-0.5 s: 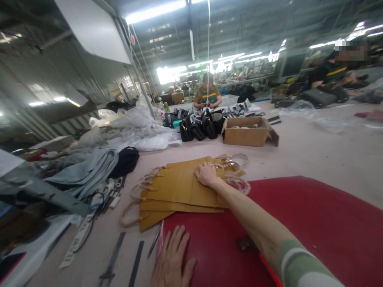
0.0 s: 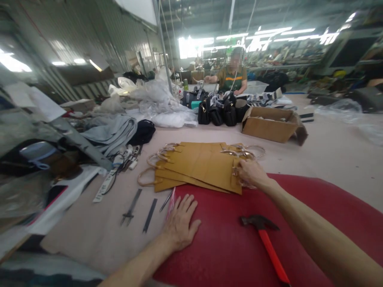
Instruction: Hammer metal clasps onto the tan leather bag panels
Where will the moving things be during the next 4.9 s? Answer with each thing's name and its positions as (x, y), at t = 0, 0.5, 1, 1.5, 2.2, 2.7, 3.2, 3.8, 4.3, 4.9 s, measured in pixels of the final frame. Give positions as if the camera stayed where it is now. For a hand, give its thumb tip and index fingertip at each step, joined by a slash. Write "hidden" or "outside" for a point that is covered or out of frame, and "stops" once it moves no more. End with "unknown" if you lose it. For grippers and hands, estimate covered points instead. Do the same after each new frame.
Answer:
tan leather bag panel with handles: (200, 169) (202, 172) (205, 175) (201, 201) (202, 208) (202, 209) stops
metal pronged punch tool: (132, 207) (132, 207) (132, 207) (132, 207) (132, 207) (132, 207) (132, 207) (131, 204) (134, 228) (146, 253)
left hand: (195, 221)/(197, 203) (197, 221)/(197, 204) (194, 218)/(195, 203) (174, 229)/(179, 224) (173, 260)/(180, 245) (171, 272)/(177, 255) (127, 212)/(130, 206) (131, 213)/(129, 211) (138, 233)/(136, 225) (152, 261)/(154, 252)

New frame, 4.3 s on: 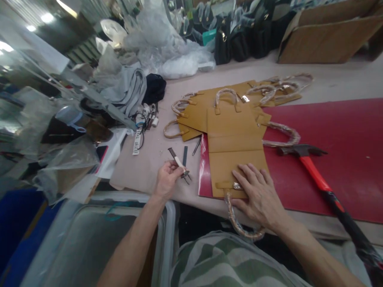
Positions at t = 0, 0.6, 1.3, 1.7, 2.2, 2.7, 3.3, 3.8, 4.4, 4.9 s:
metal pronged punch tool: (179, 164) (194, 178) (193, 181) (198, 177) (202, 178) (204, 183) (206, 187) (209, 193) (213, 194) (214, 200)
left hand: (184, 166)/(179, 163) (200, 184)/(200, 179) (203, 187)/(203, 183) (208, 186)/(208, 181) (210, 186)/(210, 181) (210, 187)/(210, 184) (212, 188)/(212, 186) (215, 193)/(216, 189) (217, 193)/(219, 191) (218, 196)/(220, 194)

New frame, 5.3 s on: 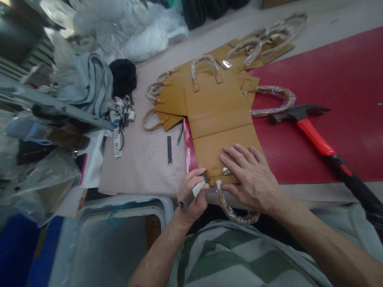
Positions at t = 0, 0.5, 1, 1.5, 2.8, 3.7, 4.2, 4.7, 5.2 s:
metal pronged punch tool: (195, 192) (195, 183) (192, 184) (196, 183) (198, 179) (207, 171) (199, 174) (205, 170) (207, 171)
claw hammer with red and black handle: (323, 148) (323, 148) (323, 148) (323, 148) (323, 148) (323, 148) (323, 148) (338, 165) (286, 215)
left hand: (205, 184)/(207, 183) (203, 179)/(207, 178) (202, 180)/(205, 178) (204, 178)/(208, 177) (206, 176)/(209, 174) (208, 176)/(212, 174) (206, 177)/(208, 176) (207, 177)/(211, 173) (209, 176)/(212, 174)
right hand: (223, 183)/(221, 157) (222, 184)/(221, 157) (222, 183)/(221, 157) (223, 182)/(221, 157) (223, 183)/(221, 157) (225, 181)/(222, 158) (310, 156)/(319, 140) (321, 158)/(325, 162) unknown

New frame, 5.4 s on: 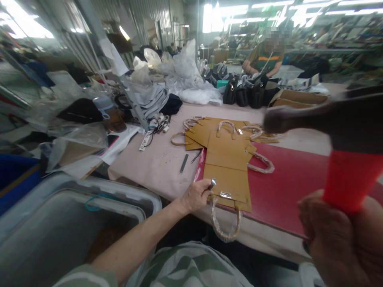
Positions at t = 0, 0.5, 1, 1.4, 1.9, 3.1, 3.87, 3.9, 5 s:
metal pronged punch tool: (212, 185) (209, 190) (208, 186) (208, 194) (214, 181) (231, 190) (233, 190) (234, 190) (235, 195)
claw hammer with red and black handle: (347, 183) (257, 205) (294, 210) (295, 218) stops
left hand: (209, 192)/(213, 191) (209, 191)/(213, 192) (208, 192)/(213, 189) (210, 194)/(214, 193) (223, 189)/(223, 187) (239, 197)/(240, 193) (241, 197)/(242, 193) (241, 197)/(242, 193) (240, 199)/(244, 198)
right hand: (286, 207)/(287, 215) (262, 212)/(273, 223) (291, 211)/(293, 214) (244, 208)/(240, 193) (247, 209)/(245, 203) (252, 209)/(248, 204) stops

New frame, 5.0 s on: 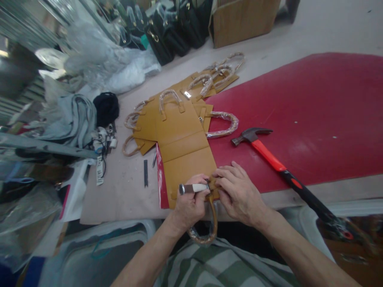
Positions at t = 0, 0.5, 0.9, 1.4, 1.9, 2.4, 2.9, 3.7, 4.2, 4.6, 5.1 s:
metal pronged punch tool: (196, 188) (197, 177) (199, 185) (194, 177) (199, 184) (199, 187) (204, 186) (211, 177) (210, 184) stops
claw hammer with red and black handle: (278, 166) (278, 166) (278, 166) (278, 166) (278, 166) (278, 166) (278, 166) (281, 181) (317, 252) outside (305, 184)
left hand: (205, 188)/(207, 185) (205, 185)/(208, 182) (206, 187)/(208, 185) (204, 184)/(206, 181) (208, 188)/(209, 186) (208, 189)/(210, 187) (211, 189)/(213, 187) (212, 189)/(213, 191) (211, 189)/(210, 194) stops
right hand: (223, 190)/(216, 189) (232, 186)/(227, 187) (233, 207)/(219, 200) (231, 205)/(214, 196) (238, 209)/(215, 200) (238, 211)/(217, 200) (238, 210)/(217, 200) (268, 186)/(276, 188) outside (319, 263)/(348, 278) (292, 192)/(313, 212)

